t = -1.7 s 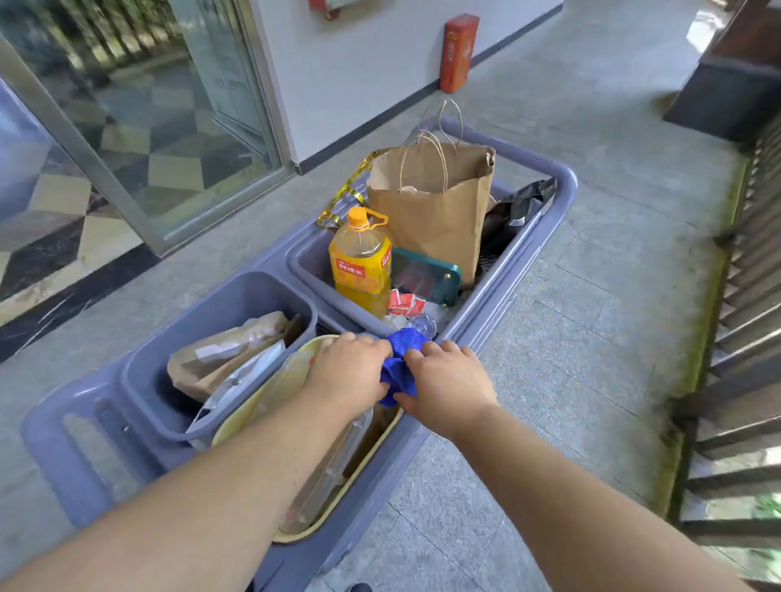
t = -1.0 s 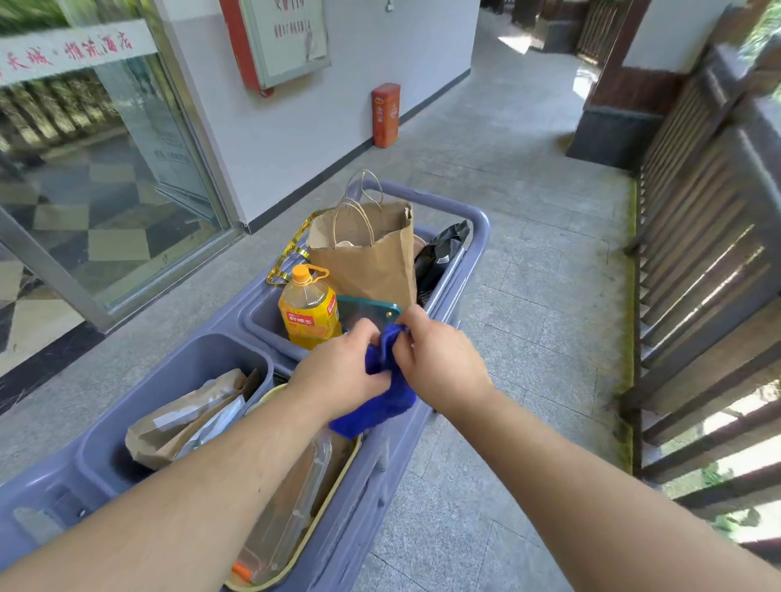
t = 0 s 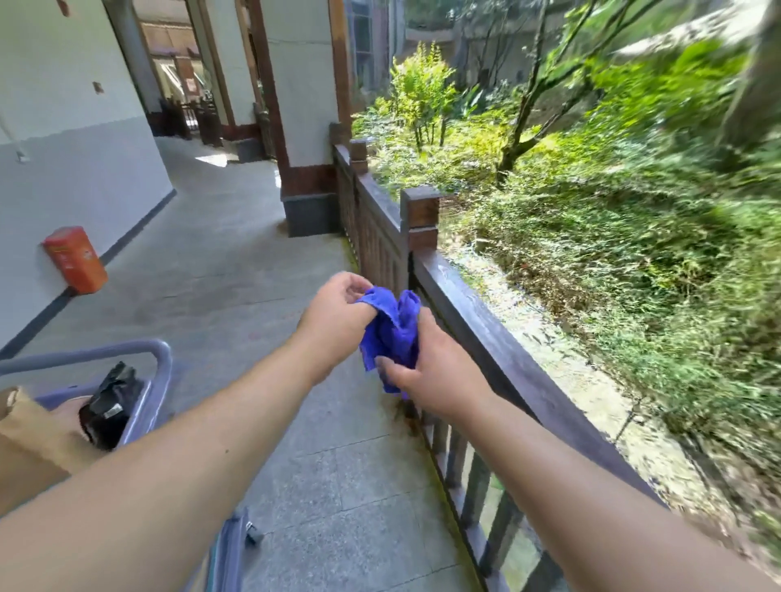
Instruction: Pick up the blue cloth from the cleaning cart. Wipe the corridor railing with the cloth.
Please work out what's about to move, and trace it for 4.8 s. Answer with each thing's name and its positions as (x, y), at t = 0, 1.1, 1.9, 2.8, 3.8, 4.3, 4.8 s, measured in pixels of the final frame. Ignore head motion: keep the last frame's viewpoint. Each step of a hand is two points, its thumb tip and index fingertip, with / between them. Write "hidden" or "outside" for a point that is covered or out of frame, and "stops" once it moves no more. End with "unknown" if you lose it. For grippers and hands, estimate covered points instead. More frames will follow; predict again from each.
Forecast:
blue cloth: (390, 333) outside outside (738, 585) (646, 492) (616, 464) (605, 448)
left hand: (376, 304)/(374, 295) outside outside (608, 571)/(642, 550) (562, 505)/(590, 483) (536, 463)/(559, 445) (535, 440)/(549, 431)
right hand: (382, 362)/(401, 334) outside outside outside/(716, 591) (627, 512)/(629, 510) (598, 483)/(603, 480) (586, 463)/(594, 463)

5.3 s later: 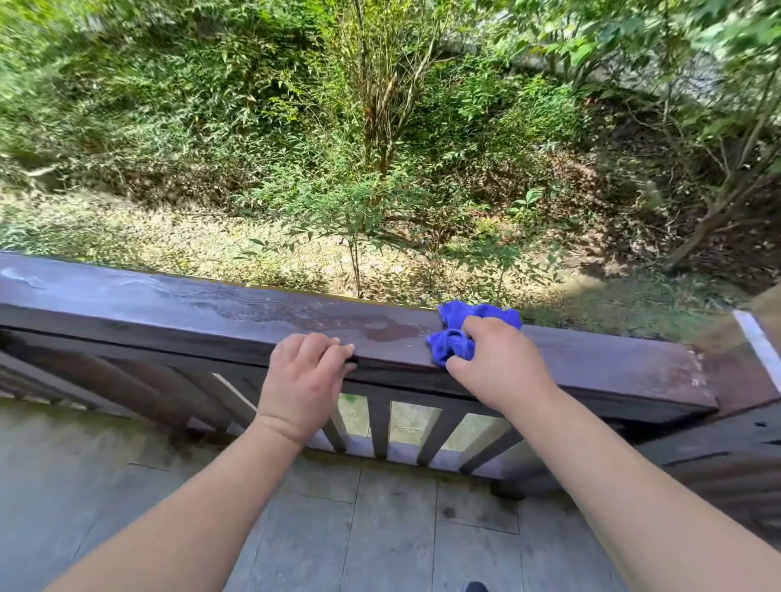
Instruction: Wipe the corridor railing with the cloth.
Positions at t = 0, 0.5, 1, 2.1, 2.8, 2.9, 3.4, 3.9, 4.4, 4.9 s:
blue cloth: (465, 330) (463, 329) (405, 325) (323, 310) (274, 298) (260, 302) (224, 300) (188, 300) (146, 295) (99, 287)
left hand: (343, 355)/(340, 348) (304, 350)/(294, 346) (303, 350)/(294, 349) (295, 344)/(289, 352) (241, 332)/(233, 345) (229, 333)/(221, 347) (179, 326)/(174, 339) (139, 322)/(132, 331) (111, 321)/(112, 328) (76, 323)/(71, 331)
right hand: (458, 358)/(476, 355) (454, 357)/(474, 356) (399, 355)/(412, 354) (326, 341)/(335, 333) (278, 326)/(285, 316) (266, 332)/(273, 322) (224, 327)/(231, 319) (190, 328)/(197, 321) (153, 322)/(152, 315) (104, 320)/(103, 312)

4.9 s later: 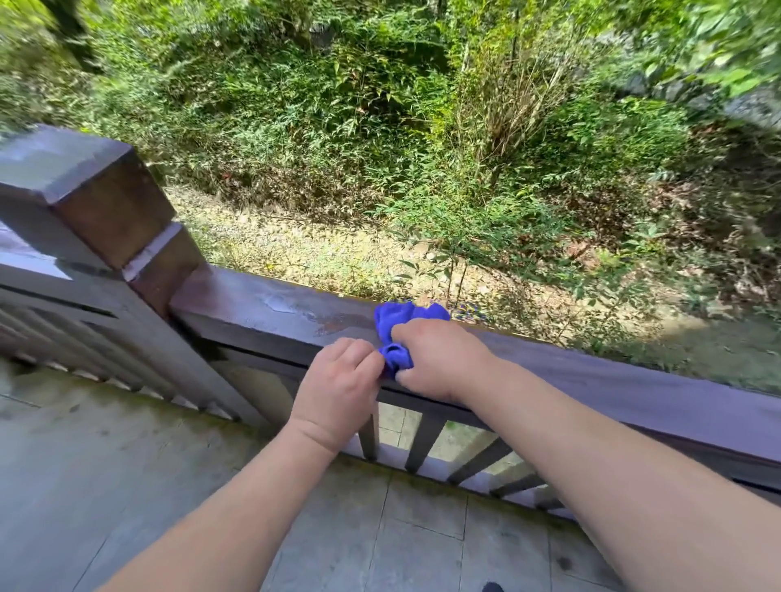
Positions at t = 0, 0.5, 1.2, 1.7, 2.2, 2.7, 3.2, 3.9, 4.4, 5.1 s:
blue cloth: (400, 330) (363, 313) (319, 307) (287, 302) (252, 295) (225, 289) (25, 293) (36, 235) (28, 222) outside
left hand: (365, 363)/(369, 374) (335, 351)/(343, 351) (292, 339)/(289, 339) (250, 326)/(248, 329) (223, 330)/(226, 328) (190, 323)/(191, 328) outside/(14, 318) outside outside outside
right hand: (400, 365)/(412, 359) (366, 344)/(380, 335) (322, 335)/(334, 324) (291, 328)/(298, 322) (255, 330)/(263, 322) (225, 317)/(231, 309) (5, 315)/(20, 311) (21, 249)/(30, 245) (12, 250)/(6, 242) outside

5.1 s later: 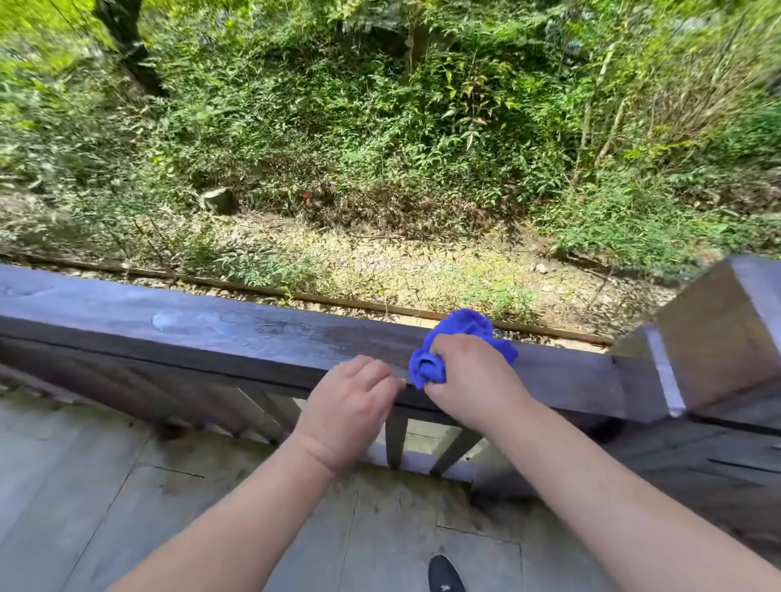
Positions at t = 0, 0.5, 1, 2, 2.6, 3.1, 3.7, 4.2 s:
blue cloth: (451, 341) (404, 336) (355, 329) (270, 317) (226, 308) (185, 303) (137, 296) (97, 292)
left hand: (394, 381)/(393, 384) (347, 367)/(341, 380) (292, 359)/(299, 372) (232, 356)/(240, 352) (174, 349)/(195, 344) (127, 337)/(152, 337) (91, 339)/(96, 331) (48, 327)/(67, 325)
right hand: (432, 377)/(441, 376) (390, 373)/(399, 371) (342, 363)/(349, 363) (260, 356)/(271, 346) (217, 346)/(226, 338) (176, 337)/(181, 330) (125, 324)/(133, 324) (88, 319)/(93, 316)

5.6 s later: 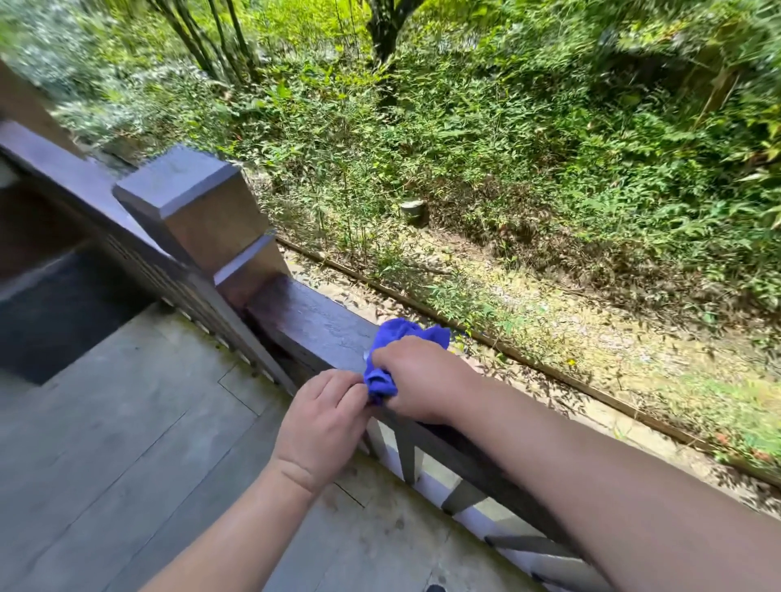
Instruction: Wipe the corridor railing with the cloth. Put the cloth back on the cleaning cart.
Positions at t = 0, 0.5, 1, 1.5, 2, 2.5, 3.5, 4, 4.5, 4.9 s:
blue cloth: (393, 350) (380, 338) (375, 343) (414, 333) (621, 444) outside hidden hidden hidden hidden
left hand: (365, 387)/(363, 394) (355, 379)/(345, 382) (358, 380)/(344, 360) (392, 318)/(393, 303) (580, 358)/(546, 327) outside unknown
right hand: (380, 390)/(389, 383) (364, 379)/(373, 372) (375, 377)/(377, 369) (450, 328)/(427, 301) (762, 501)/outside unknown

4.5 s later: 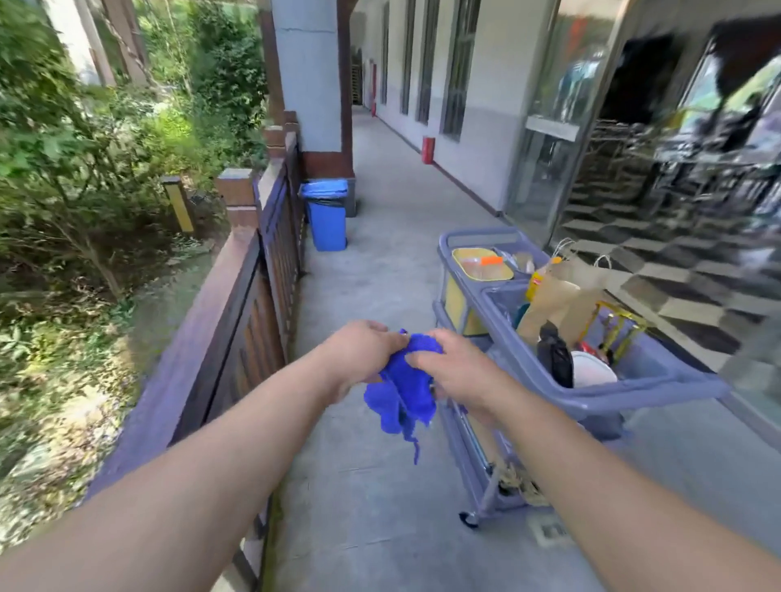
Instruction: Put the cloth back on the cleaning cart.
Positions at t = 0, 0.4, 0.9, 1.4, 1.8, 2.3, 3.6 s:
blue cloth: (404, 385) (412, 326) (456, 271) (473, 252) (465, 256) (475, 272) (478, 282)
left hand: (403, 345)/(397, 354) (404, 316)/(403, 301) (439, 271)/(440, 264) (464, 250)/(466, 243) (458, 248)/(464, 246) (470, 261)/(474, 262) (473, 278)/(479, 280)
right hand: (406, 361)/(406, 361) (422, 323)/(421, 311) (475, 277)/(474, 269) (475, 257)/(481, 247) (478, 254)/(477, 253) (488, 270)/(490, 271) (479, 283)/(484, 289)

